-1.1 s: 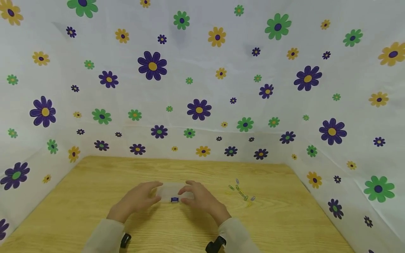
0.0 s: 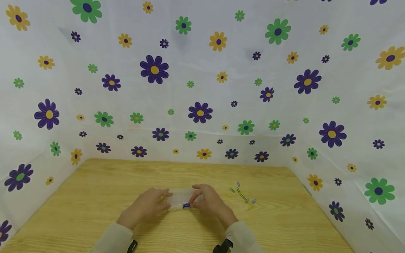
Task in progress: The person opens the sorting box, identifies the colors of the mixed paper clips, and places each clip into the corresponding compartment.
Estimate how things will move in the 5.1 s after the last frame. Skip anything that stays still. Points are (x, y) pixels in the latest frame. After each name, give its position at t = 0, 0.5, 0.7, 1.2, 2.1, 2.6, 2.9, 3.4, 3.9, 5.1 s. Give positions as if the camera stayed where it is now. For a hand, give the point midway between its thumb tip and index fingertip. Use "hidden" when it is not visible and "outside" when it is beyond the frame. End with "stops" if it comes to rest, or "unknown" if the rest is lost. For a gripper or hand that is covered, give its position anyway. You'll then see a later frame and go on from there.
clear plastic sorting box with blue latch: (182, 198) (182, 198) (182, 198) (182, 199) (183, 199) (185, 199) (190, 200) (191, 203) (192, 205) (194, 206)
left hand: (174, 199) (174, 199) (174, 199) (174, 199) (173, 198) (173, 195) (173, 196) (178, 199) (180, 204) (181, 206)
right hand: (192, 202) (191, 203) (192, 203) (193, 203) (193, 200) (194, 194) (198, 189) (198, 184) (200, 180) (198, 189)

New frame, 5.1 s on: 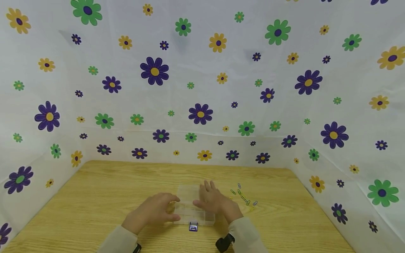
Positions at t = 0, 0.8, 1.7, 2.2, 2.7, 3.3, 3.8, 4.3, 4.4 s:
clear plastic sorting box with blue latch: (194, 208) (193, 204) (190, 196) stops
left hand: (182, 208) (182, 204) (183, 196) stops

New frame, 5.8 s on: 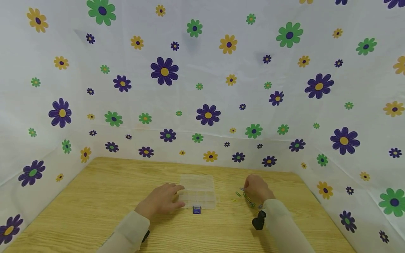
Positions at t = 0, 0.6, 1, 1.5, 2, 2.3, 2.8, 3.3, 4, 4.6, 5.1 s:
light blue paper clip: (242, 189) (240, 189) (233, 188) (222, 186) (214, 185) (210, 186) (205, 187) (201, 190) (203, 194) (203, 198) (203, 198)
right hand: (244, 187) (243, 188) (236, 187) (225, 185) (218, 184) (214, 184) (208, 185) (204, 188) (206, 191) (211, 185) (218, 186)

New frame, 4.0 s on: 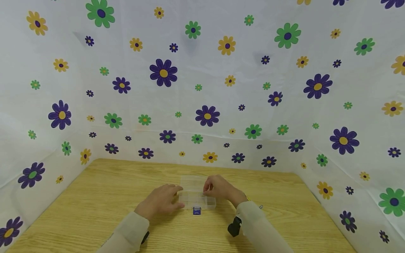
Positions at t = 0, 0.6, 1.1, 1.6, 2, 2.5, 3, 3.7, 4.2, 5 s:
yellow paper clip: hidden hidden hidden hidden hidden (236, 200) (236, 201) (231, 198) (224, 195) (214, 194)
right hand: (205, 192) (210, 186) (218, 187) (226, 189) (231, 193) (235, 199) (236, 200) (232, 198) (225, 193) (215, 192)

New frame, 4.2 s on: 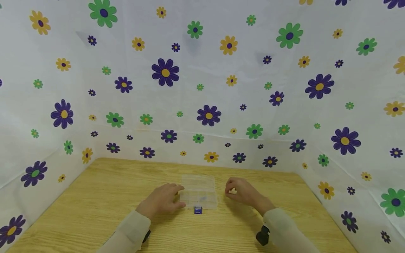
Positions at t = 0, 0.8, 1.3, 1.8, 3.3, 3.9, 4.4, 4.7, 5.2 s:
yellow paper clip: (225, 195) (215, 193) (214, 194) hidden hidden hidden hidden hidden hidden
right hand: (226, 193) (216, 192) (216, 191) (225, 187) (249, 199) stops

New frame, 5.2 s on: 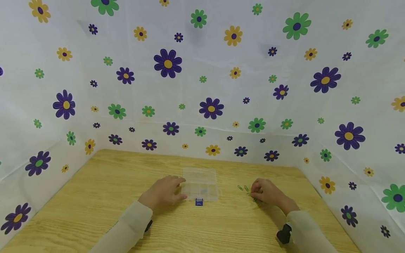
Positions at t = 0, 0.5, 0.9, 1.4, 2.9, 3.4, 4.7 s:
yellow paper clip: (249, 194) (249, 194) (246, 190) (237, 187) (218, 185) (216, 185) hidden
right hand: (251, 193) (250, 192) (247, 188) (239, 184) (220, 183) (218, 183) (243, 184)

